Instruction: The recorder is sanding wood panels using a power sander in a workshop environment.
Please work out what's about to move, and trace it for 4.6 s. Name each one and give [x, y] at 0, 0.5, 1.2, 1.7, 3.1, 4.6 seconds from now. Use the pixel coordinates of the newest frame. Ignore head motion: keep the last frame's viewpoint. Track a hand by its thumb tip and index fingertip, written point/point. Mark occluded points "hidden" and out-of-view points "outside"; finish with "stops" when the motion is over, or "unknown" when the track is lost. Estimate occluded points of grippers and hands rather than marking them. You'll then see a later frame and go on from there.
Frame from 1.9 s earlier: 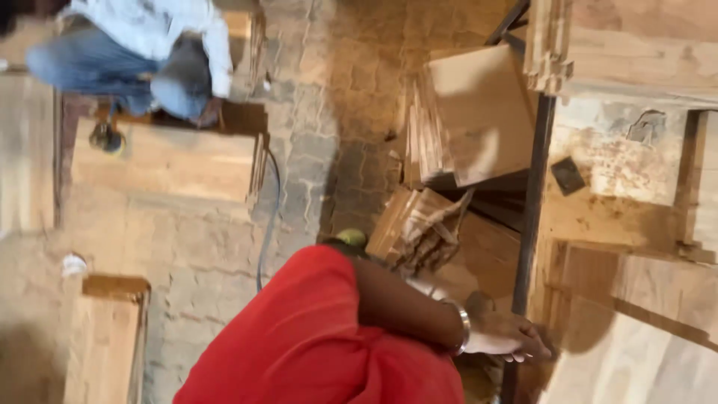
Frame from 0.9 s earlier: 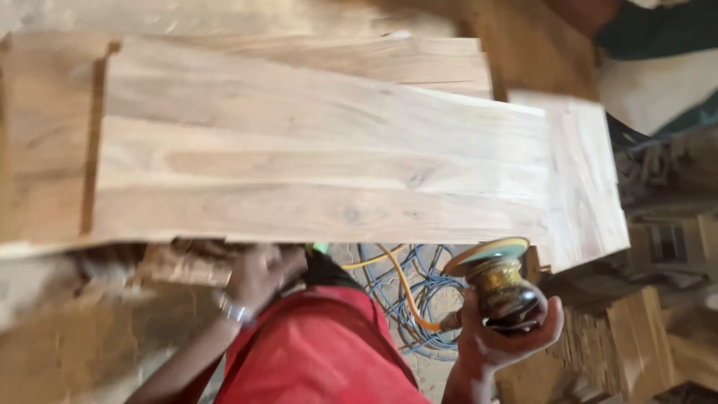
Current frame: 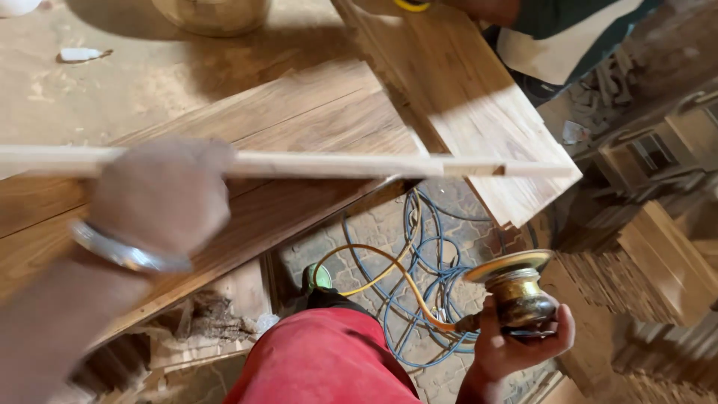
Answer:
pneumatic orbital sander with green pad and yellow hose: [518, 295] [497, 236] [397, 79] [355, 39] [218, 138] [275, 107]
long light wood plank panel: [241, 164] [228, 130] [216, 234] [128, 283] stops
left hand: [213, 164]/[211, 168] [238, 42]/[224, 43] [215, 159]/[184, 142] [223, 165]/[189, 145] [247, 132]/[181, 118] [289, 129]/[275, 91]
right hand: [490, 299]/[561, 312] [478, 247]/[533, 230] [398, 93]/[407, 45] [348, 38]/[355, 8] [246, 90]/[239, 78] [371, 108]/[377, 95]

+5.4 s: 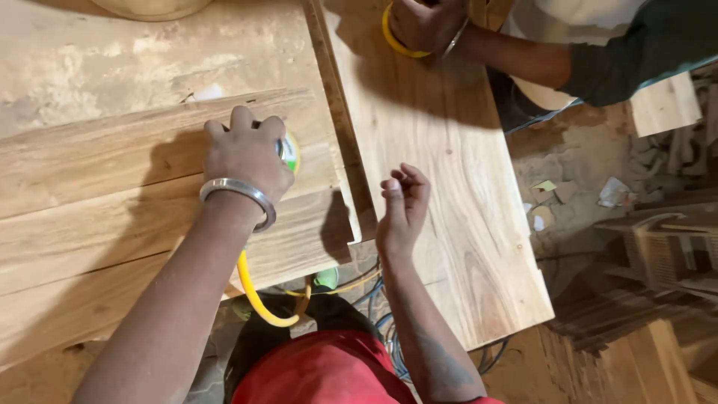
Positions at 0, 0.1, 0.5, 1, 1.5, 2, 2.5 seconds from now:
pneumatic orbital sander with green pad and yellow hose: [273, 151] [281, 144] [264, 141] [217, 119] [271, 118] [155, 115] [253, 69]
left hand: [281, 172]/[285, 131] [290, 174]/[291, 133] [277, 158]/[275, 125] [226, 126]/[223, 104] [298, 117]/[283, 101] [163, 108]/[154, 89] [255, 76]/[258, 50]
right hand: [393, 183]/[403, 167] [383, 184]/[392, 168] [363, 195]/[370, 178] [329, 212]/[344, 189] [332, 211]/[344, 189] [343, 208]/[352, 186] [344, 206]/[354, 183]

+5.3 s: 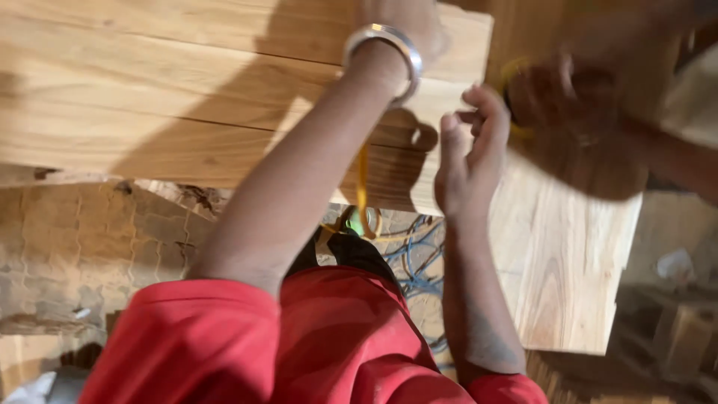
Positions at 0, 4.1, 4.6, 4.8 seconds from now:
pneumatic orbital sander with green pad and yellow hose: [409, 28] [361, 20] [316, 12] [277, 8]
right hand: [443, 117]/[472, 91] [337, 11]/[337, 6] outside outside

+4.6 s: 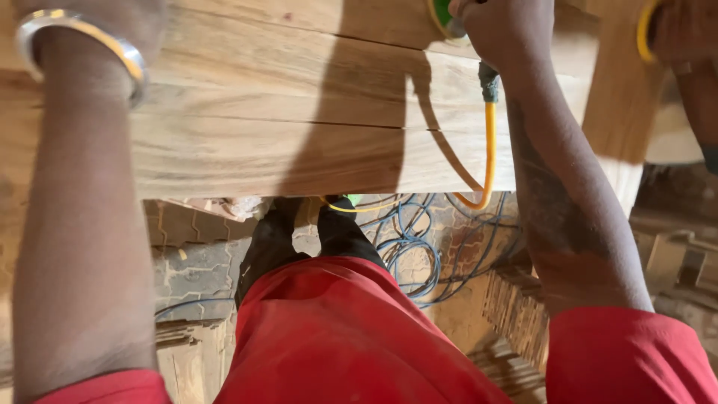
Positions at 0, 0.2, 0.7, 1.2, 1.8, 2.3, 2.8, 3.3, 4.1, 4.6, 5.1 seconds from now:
pneumatic orbital sander with green pad and yellow hose: [462, 13] [425, 5] outside outside outside outside outside outside outside outside outside
right hand: [461, 0]/outside outside outside outside outside outside outside outside outside outside outside

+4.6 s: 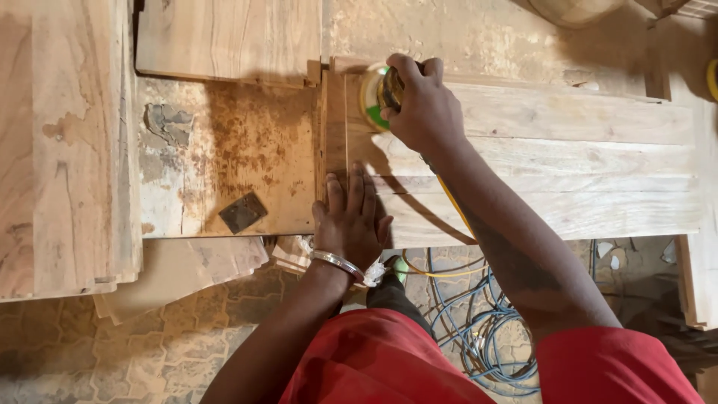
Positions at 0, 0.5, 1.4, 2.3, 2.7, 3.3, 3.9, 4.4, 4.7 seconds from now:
pneumatic orbital sander with green pad and yellow hose: [389, 94] [422, 85] [449, 101] [558, 99] [541, 90] [563, 78] [522, 82] [381, 144] [356, 138]
left hand: [389, 215]/[365, 173] [390, 218]/[367, 175] [396, 218]/[366, 174] [561, 105]/[563, 87] [547, 92]/[544, 76] [571, 87]/[571, 63] [534, 78]/[523, 74] [386, 144]/[378, 121] [369, 137]/[344, 131]
right hand: [385, 111]/[395, 56] [415, 108]/[431, 54] [439, 117]/[460, 66] [652, 153]/[669, 143] [634, 154]/[645, 148] [629, 157]/[640, 149] [635, 161]/[638, 156] [560, 166]/[566, 155] [438, 173]/[432, 125]

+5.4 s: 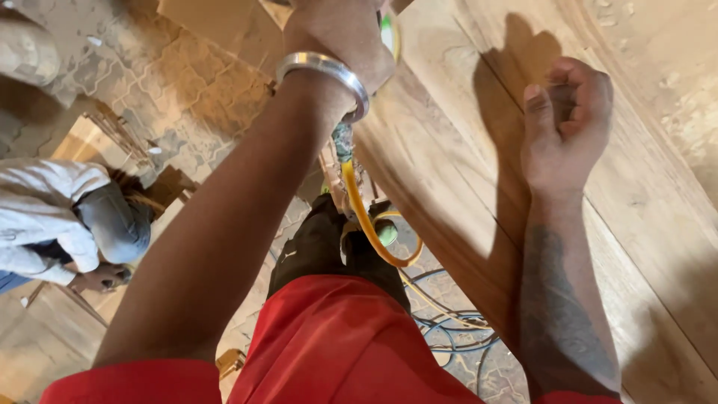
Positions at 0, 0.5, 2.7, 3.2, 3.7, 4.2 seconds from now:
pneumatic orbital sander with green pad and yellow hose: [372, 31] [377, 55] hidden [421, 85] [442, 104] [464, 125]
left hand: [375, 47]/[372, 24] [373, 86]/[354, 68] unknown
right hand: [539, 90]/[556, 70] [545, 87]/[564, 64] [538, 84]/[550, 65] [502, 108]/[533, 68] unknown

